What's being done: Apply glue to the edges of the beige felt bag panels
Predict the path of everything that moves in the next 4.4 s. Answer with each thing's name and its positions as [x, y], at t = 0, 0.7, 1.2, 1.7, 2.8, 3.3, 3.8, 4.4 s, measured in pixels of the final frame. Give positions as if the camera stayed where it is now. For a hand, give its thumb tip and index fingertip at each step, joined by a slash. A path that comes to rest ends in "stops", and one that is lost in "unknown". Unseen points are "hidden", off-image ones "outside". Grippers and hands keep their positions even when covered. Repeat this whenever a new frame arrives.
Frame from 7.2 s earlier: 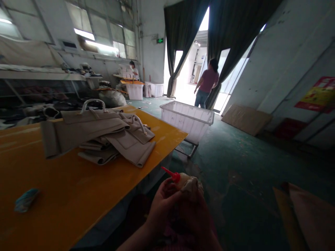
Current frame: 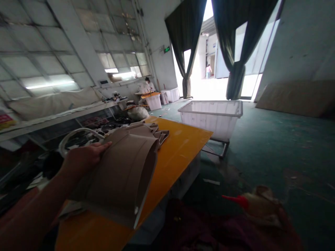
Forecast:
glue bottle with red nozzle: hidden [268, 202] [228, 164] [218, 155] [217, 158] [211, 154] [211, 158] [210, 167]
beige bag panel with handle: [119, 174] [173, 177] [173, 176] [175, 177] [175, 177] [175, 177] stops
left hand: [98, 152]/[110, 142] [168, 158]/[172, 154] [166, 158]/[171, 154] stops

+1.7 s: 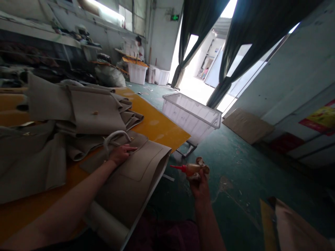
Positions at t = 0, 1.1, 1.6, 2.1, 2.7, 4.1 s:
glue bottle with red nozzle: [193, 170] [191, 173] [186, 166] [184, 172] [181, 184] [179, 197]
right hand: [200, 169]/[200, 165] [199, 174]/[199, 169] [192, 165]/[195, 162] [190, 171]/[193, 167] [187, 183]/[190, 176] [186, 199]/[191, 189]

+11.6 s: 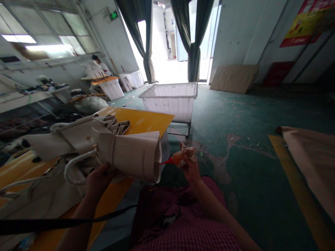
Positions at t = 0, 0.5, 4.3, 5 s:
glue bottle with red nozzle: [178, 158] [179, 163] [162, 179] [192, 155]
beige bag panel with handle: [130, 155] [131, 156] [120, 164] [122, 164]
left hand: [115, 170]/[110, 173] [116, 170]/[111, 172] [95, 134]/[102, 131] [98, 151]/[100, 143]
right hand: [184, 155]/[188, 151] [183, 160]/[188, 157] [173, 167]/[170, 164] [202, 153]/[199, 149]

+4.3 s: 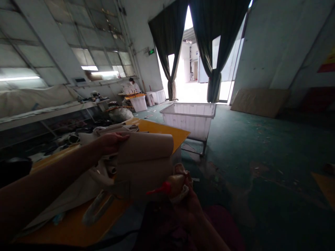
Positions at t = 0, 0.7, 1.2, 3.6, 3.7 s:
glue bottle with red nozzle: [174, 185] [204, 172] [190, 160] hidden [192, 182]
left hand: [130, 138]/[134, 137] [129, 151]/[130, 146] [126, 156]/[127, 151] [127, 165]/[125, 159] [127, 166]/[125, 159]
right hand: [185, 177]/[183, 175] [214, 171]/[212, 168] [195, 155]/[196, 156] unknown

